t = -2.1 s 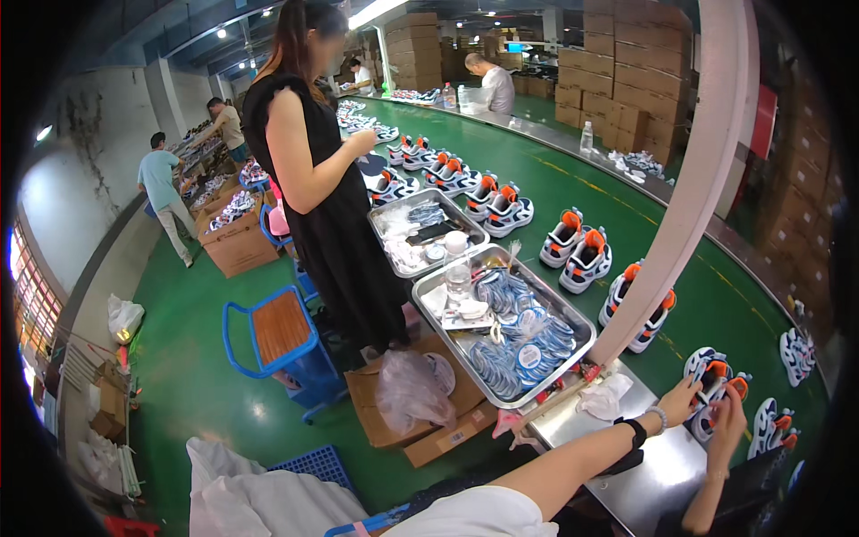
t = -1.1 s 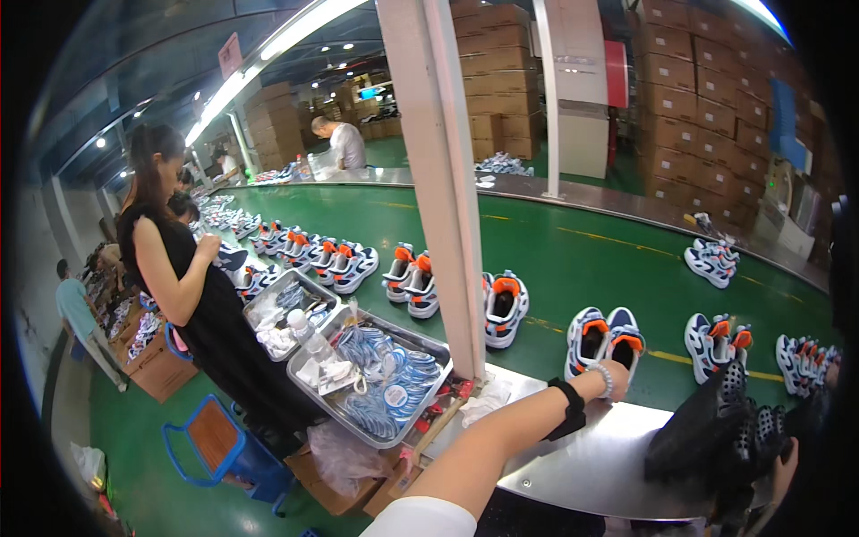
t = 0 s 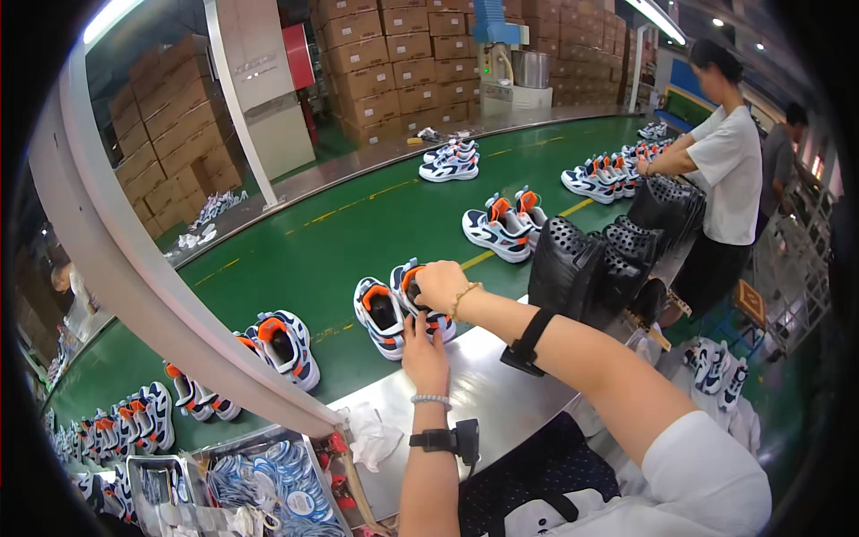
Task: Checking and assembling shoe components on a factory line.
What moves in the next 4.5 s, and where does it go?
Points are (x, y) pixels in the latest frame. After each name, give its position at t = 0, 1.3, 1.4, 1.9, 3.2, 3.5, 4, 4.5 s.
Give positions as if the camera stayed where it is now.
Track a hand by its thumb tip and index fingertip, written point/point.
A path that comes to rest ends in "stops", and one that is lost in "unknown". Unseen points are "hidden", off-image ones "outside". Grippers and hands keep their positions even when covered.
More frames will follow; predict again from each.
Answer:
white, navy and orange sneaker: (423, 302) (418, 300) (421, 300) (382, 303) (323, 321) stops
white, navy and orange sneaker: (495, 232) (495, 232) (495, 232) (495, 232) (482, 233) (466, 271) (408, 298) (409, 302)
white, navy and orange sneaker: (526, 217) (526, 217) (526, 217) (526, 217) (519, 231) (489, 249) (453, 279) (453, 279)
left hand: (436, 334)/(421, 315) (432, 335)/(417, 322) (433, 338)/(419, 325) (429, 368)/(424, 351) (520, 253)/(516, 246) (476, 283)/(473, 273) (424, 295)/(427, 292) (410, 307)/(408, 305)
right hand: (424, 300)/(429, 290) (406, 299)/(416, 296) (407, 303)/(417, 301) (541, 360)/(535, 365) (572, 335)/(570, 332) (655, 194)/(651, 186) (713, 82)/(704, 70) (537, 337)/(539, 336)

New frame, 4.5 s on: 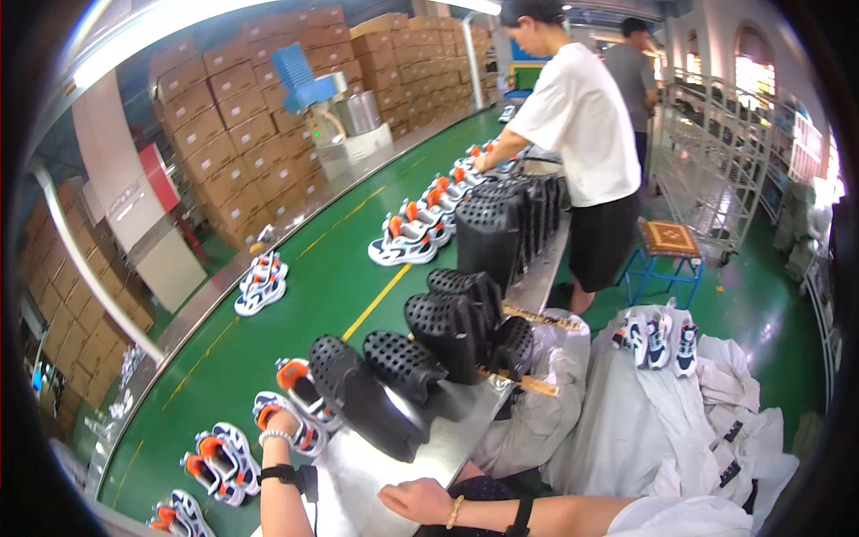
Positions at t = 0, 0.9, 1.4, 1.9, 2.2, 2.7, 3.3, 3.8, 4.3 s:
white, navy and orange sneaker: (289, 423) (286, 420) (278, 431) (269, 438) (268, 439) (265, 440) (270, 436) (239, 457) (239, 457)
white, navy and orange sneaker: (307, 392) (307, 392) (307, 392) (307, 392) (307, 392) (307, 392) (307, 392) (290, 419) (281, 424)
black perforated insole: hidden (454, 286) (444, 295) (266, 439) (268, 433) hidden hidden hidden hidden
left hand: (292, 426)/(292, 423) (276, 409)/(264, 398) (296, 444)/(264, 432) (303, 452)/(259, 441) (301, 452)/(267, 446) (304, 459)/(281, 452) (288, 458)/(268, 442) (309, 408)/(291, 425) (319, 462)/(292, 447)
right hand: (378, 449)/(383, 446) (456, 312)/(470, 293) (455, 305)/(482, 277) (267, 436)/(273, 415) (264, 428)/(272, 416) (271, 439)/(277, 434) (313, 518)/(299, 508) (482, 282)/(487, 262) (486, 297)/(488, 267)

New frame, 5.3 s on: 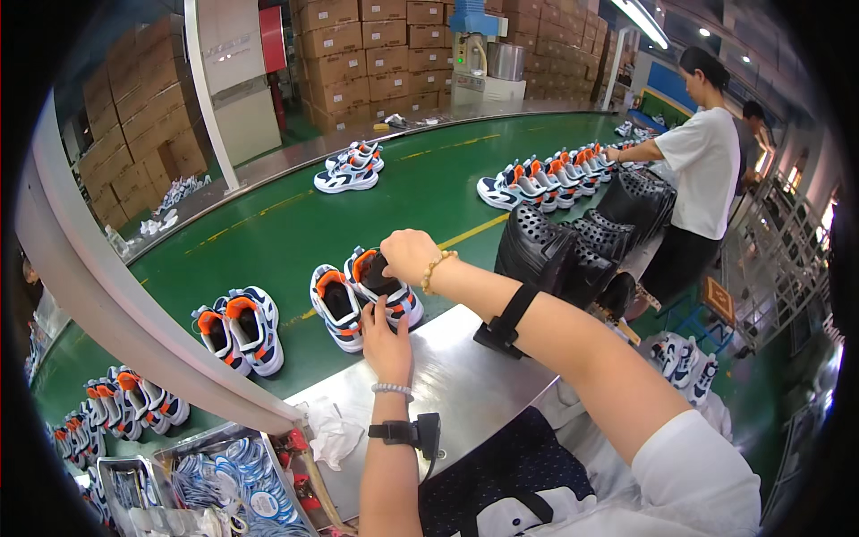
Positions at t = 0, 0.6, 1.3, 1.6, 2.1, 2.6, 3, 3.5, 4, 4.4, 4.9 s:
white, navy and orange sneaker: (384, 287) (377, 287) (361, 294) (357, 296) (314, 303) (289, 320) stops
white, navy and orange sneaker: (503, 193) (503, 193) (503, 193) (503, 193) (503, 193) (511, 197) (499, 211) (427, 262) (376, 291) (393, 285) (405, 282)
white, navy and orange sneaker: (523, 188) (523, 188) (523, 188) (523, 188) (523, 188) (523, 188) (524, 214) (450, 242) (425, 262) stops
left hand: (401, 320)/(382, 300) (396, 320)/(380, 301) (389, 321)/(373, 308) (385, 321)/(365, 306) (396, 277)/(392, 255) (517, 201)/(514, 184) (519, 230)/(509, 222) (435, 273)/(428, 268) (394, 269)/(387, 270) (393, 270)/(384, 271) (407, 279)/(400, 279)
right hand: (388, 274)/(392, 259) (381, 289)/(380, 281) (363, 282)/(366, 283) (357, 282)/(362, 282) (544, 363)/(533, 372) (552, 364)/(545, 364) (554, 369)/(548, 369) (551, 356)/(546, 357) (549, 359)/(546, 360) (620, 276)/(623, 266) (604, 247)/(621, 244)

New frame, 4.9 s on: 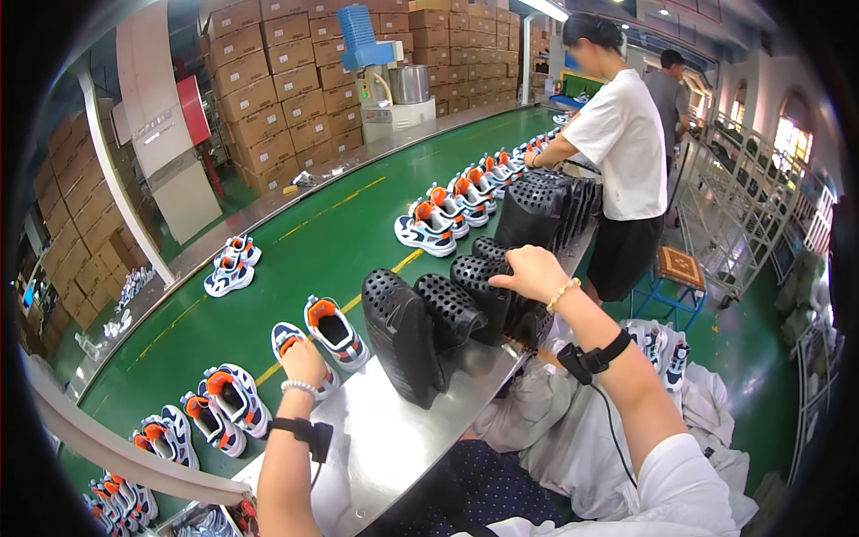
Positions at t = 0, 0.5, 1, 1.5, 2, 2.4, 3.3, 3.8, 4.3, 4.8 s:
white, navy and orange sneaker: (303, 360) (290, 364) (276, 368) (263, 374) (223, 395) stops
white, navy and orange sneaker: (336, 333) (336, 333) (336, 333) (336, 333) (313, 338) (310, 347) (305, 353) (296, 361) stops
black perforated insole: (495, 252) (306, 361) (287, 358) hidden hidden hidden hidden hidden hidden hidden
black perforated insole: hidden hidden hidden hidden (501, 249) (504, 250) (291, 354) hidden hidden hidden
left hand: (310, 354)/(306, 354) (308, 386)/(277, 368) (312, 391)/(285, 379) (307, 394)/(292, 383) (345, 353)/(322, 357) (356, 371)/(327, 367) (317, 393)/(296, 373) (315, 394)/(295, 381) (309, 392)/(297, 383) (301, 391)/(292, 382)
right hand: (490, 282)/(514, 270) (311, 353)/(330, 334) (284, 367)/(294, 363) (277, 372)/(283, 365) (525, 244)/(522, 230) (527, 263)/(522, 243) (300, 362)/(305, 351) (293, 368)/(295, 363) (288, 362)/(295, 357) (278, 356)/(286, 353)

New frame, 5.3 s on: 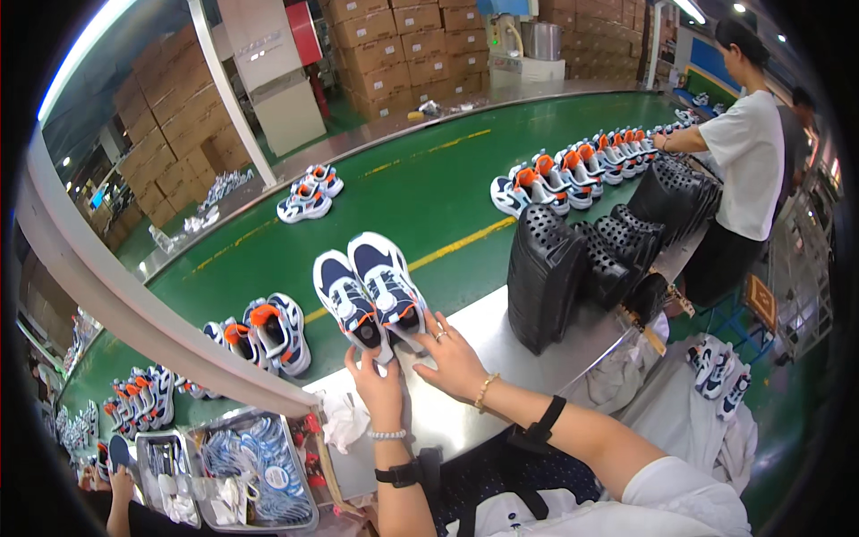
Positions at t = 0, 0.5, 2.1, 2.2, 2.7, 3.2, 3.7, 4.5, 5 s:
white, navy and orange sneaker: (350, 306) (366, 291) (291, 330) stops
white, navy and orange sneaker: (391, 289) (393, 279) (318, 300) stops
white, navy and orange sneaker: (514, 197) (514, 197) (493, 214) (491, 219) (412, 249) (402, 265) (402, 285) (406, 284) (413, 280)
white, navy and orange sneaker: (540, 189) (540, 189) (540, 189) (545, 191) (484, 224) (448, 258) stops
black perforated insole: hidden hidden hidden hidden hidden hidden (671, 223) (638, 223) (433, 279)
left hand: (388, 360)/(376, 351) (392, 351)/(371, 332) (519, 213)/(513, 193) (534, 215)/(527, 196) (463, 269)/(461, 265) (436, 256)/(431, 250) (424, 269)/(421, 259) (424, 290)/(418, 290) (411, 310)/(381, 289)
right hand: (417, 364)/(417, 334) (425, 361)/(422, 339) (520, 407)/(515, 406) (522, 409)/(516, 407) (518, 409)/(514, 406) (529, 384)/(525, 377) (626, 305)/(624, 297) (631, 254)/(651, 247) (447, 275)/(475, 260)

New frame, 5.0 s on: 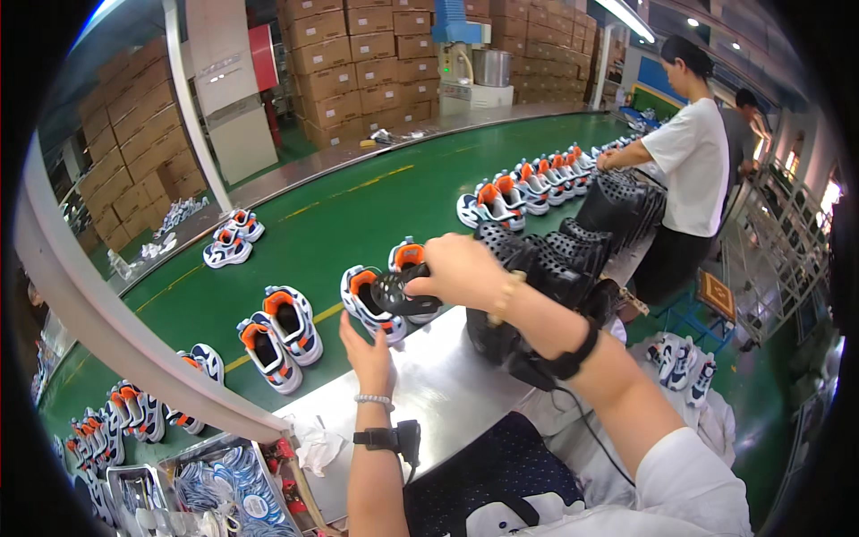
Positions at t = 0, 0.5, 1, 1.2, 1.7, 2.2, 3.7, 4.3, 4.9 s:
white, navy and orange sneaker: (372, 303) (366, 308) (347, 308) (343, 310) (326, 321) (326, 321) (326, 321) (322, 320) (312, 340)
white, navy and orange sneaker: (413, 275) (413, 275) (413, 275) (413, 275) (381, 297) (360, 301) (367, 303) (365, 308) (364, 313)
black perforated insole: (401, 291) (357, 302) hidden hidden hidden hidden hidden hidden hidden
left hand: (375, 330)/(345, 311) (378, 336)/(357, 322) (371, 338)/(357, 322) (355, 339)/(340, 320) (410, 295)/(383, 306) (403, 356)/(371, 330) (378, 340)/(364, 324) (344, 330)/(334, 319) (351, 396)/(341, 387)
right hand: (412, 289)/(437, 275) (359, 306)/(367, 305) (350, 309)/(352, 308) (381, 350)/(369, 327) (597, 242)/(605, 218) (592, 260)/(594, 235) (361, 301)/(363, 300) (370, 319)/(378, 313) (393, 386)/(381, 365)

